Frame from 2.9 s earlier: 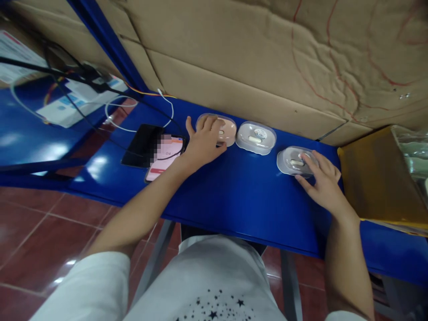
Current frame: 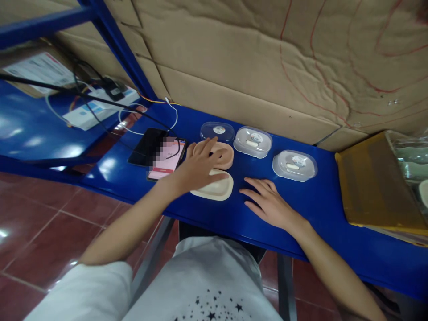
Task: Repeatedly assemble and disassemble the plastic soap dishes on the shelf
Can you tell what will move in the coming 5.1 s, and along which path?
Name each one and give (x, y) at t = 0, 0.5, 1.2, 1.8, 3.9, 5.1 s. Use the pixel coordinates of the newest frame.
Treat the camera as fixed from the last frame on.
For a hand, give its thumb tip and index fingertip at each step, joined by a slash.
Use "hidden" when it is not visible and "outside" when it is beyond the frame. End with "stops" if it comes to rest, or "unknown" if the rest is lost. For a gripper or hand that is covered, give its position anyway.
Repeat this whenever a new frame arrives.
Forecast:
peach slotted soap dish tray: (215, 155) (207, 151) stops
cream soap dish base: (213, 185) (209, 182) (204, 180) stops
grey slotted soap dish tray: (252, 144) (251, 143) (260, 176) (253, 182) (248, 159) (248, 159)
clear soap dish lid with sticker: (253, 138) (252, 139) (263, 152) (251, 138) stops
grey slotted soap dish tray: (294, 167) (294, 167) (294, 167) (294, 167) (294, 167) (298, 191)
clear soap dish lid with sticker: (296, 162) (296, 162) (296, 162) (296, 162) hidden (285, 146)
left hand: (225, 175)/(226, 152) (223, 179)/(228, 156) (250, 206)/(258, 189) (244, 194)/(250, 191) (248, 209)/(250, 210) (249, 213)/(251, 214)
right hand: (247, 202)/(239, 192) (256, 164)/(253, 143) (262, 167)/(261, 149) (258, 176)/(248, 166) unknown

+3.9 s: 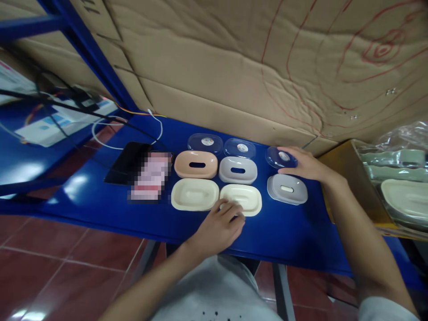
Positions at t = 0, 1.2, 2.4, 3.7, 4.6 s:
cream soap dish base: (195, 195) (195, 195) (195, 195) (199, 195) (198, 210)
grey slotted soap dish tray: (287, 189) (290, 199) (274, 176) stops
left hand: (242, 221)/(243, 222) (243, 226)/(246, 226) (222, 220)/(228, 217) (201, 197)/(205, 186) unknown

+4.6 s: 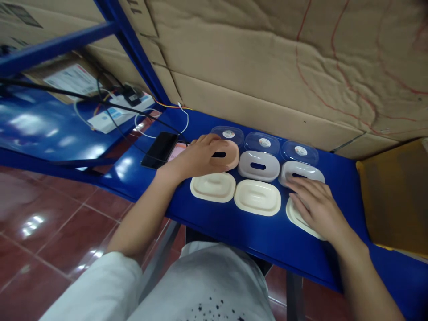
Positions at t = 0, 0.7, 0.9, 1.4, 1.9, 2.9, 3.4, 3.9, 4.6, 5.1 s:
peach slotted soap dish tray: hidden (216, 185) (217, 186) (215, 187) (215, 187) (217, 186) (219, 161) (219, 135) stops
clear soap dish lid with sticker: (227, 135) (227, 135) (227, 135) (227, 135) (227, 137) (216, 182) (219, 157) (219, 130) stops
cream soap dish base: (257, 197) (257, 197) (257, 197) (257, 197) (257, 197) (257, 197) (257, 197) (257, 197) (255, 193) (249, 184)
right hand: (293, 197)/(284, 185) (274, 210)/(263, 206) (274, 210)/(263, 206) (273, 210)/(263, 205) (275, 209)/(265, 204) (275, 209)/(263, 204) (274, 210)/(264, 204) (276, 206)/(267, 200) (272, 180)/(265, 173) (270, 184)/(262, 177)

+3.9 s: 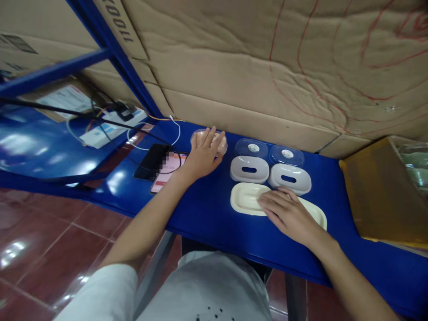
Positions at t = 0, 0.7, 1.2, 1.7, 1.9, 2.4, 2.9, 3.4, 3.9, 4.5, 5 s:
grey slotted soap dish tray: (249, 169) (250, 168) (244, 175) (242, 179) (242, 179) (242, 180) (240, 182) (241, 181) (241, 181) (246, 159) (245, 154)
clear soap dish lid with sticker: (251, 149) (251, 149) (251, 149) (251, 149) (251, 149) (251, 149) (251, 152) (247, 173) (242, 176) (247, 154) (247, 149)
cream soap dish base: (251, 199) (246, 196) (239, 188) (240, 191) (239, 191) hidden hidden hidden hidden hidden hidden
cream soap dish base: (310, 215) (310, 215) (310, 215) (310, 215) (310, 215) (310, 215) (310, 215) (310, 215) (310, 215) (310, 215) (300, 213)
left hand: (221, 155)/(223, 136) (238, 210)/(246, 183) (233, 194)/(238, 162) (232, 195)/(240, 164) (232, 195)/(240, 164) (234, 194)/(239, 164) (229, 196)/(238, 162) (232, 195)/(235, 155) (233, 193)/(238, 158) (229, 184)/(237, 159) (234, 190)/(241, 168)
right hand: (267, 208)/(258, 203) (262, 183)/(254, 177) (260, 187)/(251, 181) (256, 194)/(245, 188) (254, 195)/(244, 189) (256, 174)/(249, 162) (253, 164)/(253, 148) (253, 191)/(255, 164) (246, 194)/(242, 173) (248, 169)/(246, 151) (289, 216)/(287, 204)

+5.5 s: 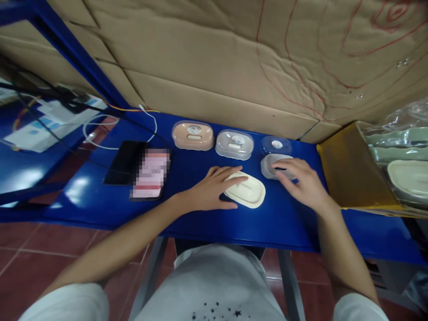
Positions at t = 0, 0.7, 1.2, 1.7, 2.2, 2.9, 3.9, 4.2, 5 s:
grey slotted soap dish tray: (234, 146) (234, 146) (234, 146) (234, 146) (234, 146) (234, 146) (234, 146) (234, 146) (235, 168)
clear soap dish lid with sticker: (235, 141) (235, 141) (235, 141) (235, 141) (235, 141) (235, 141) (235, 141) (235, 141) (236, 162)
grey slotted soap dish tray: (278, 167) (250, 177) (244, 181) (242, 183) (238, 181) (237, 181) (240, 184) (251, 177) (274, 154)
clear soap dish lid with sticker: (276, 145) (276, 145) (276, 145) (276, 145) (268, 159) (241, 177) (241, 180) (252, 173) (276, 148)
left hand: (235, 207)/(248, 181) (233, 194)/(237, 162) (235, 195)/(240, 167) (233, 195)/(239, 169) (228, 195)/(235, 165) (229, 195)/(235, 160) (231, 198)/(238, 165) (229, 190)/(234, 159) (230, 181)/(235, 164)
right hand: (273, 178)/(265, 171) (253, 191)/(245, 181) (242, 196)/(231, 188) (246, 194)/(235, 181) (268, 172)/(266, 156) (249, 196)/(247, 169) (245, 202)/(242, 172) (257, 191)/(254, 165) (253, 187)/(250, 163)

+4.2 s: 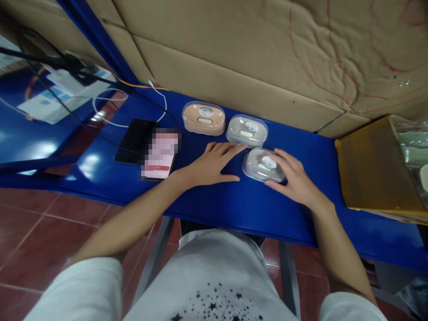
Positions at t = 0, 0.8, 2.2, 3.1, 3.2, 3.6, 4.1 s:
peach slotted soap dish tray: (204, 120) (204, 120) (214, 161) (222, 180) (225, 180) (226, 178) (209, 150)
clear soap dish lid with sticker: (205, 114) (205, 114) (214, 156) (210, 125) stops
grey slotted soap dish tray: (247, 133) (246, 156) (251, 140) stops
clear soap dish lid with sticker: (248, 128) (247, 150) (252, 134) stops
grey slotted soap dish tray: (263, 167) (291, 144) stops
clear soap dish lid with sticker: (265, 162) (295, 137) stops
left hand: (238, 178)/(246, 146) (240, 169)/(246, 152) (221, 173)/(227, 149) (228, 172)/(236, 150) (226, 199)/(238, 171) (224, 195)/(232, 172) (213, 165)/(215, 143)
right hand: (267, 182)/(268, 154) (263, 177)/(264, 152) (243, 174)/(245, 146) (235, 200)/(224, 192) (236, 198)/(228, 192) (237, 197)/(230, 188) (235, 202)/(225, 200)

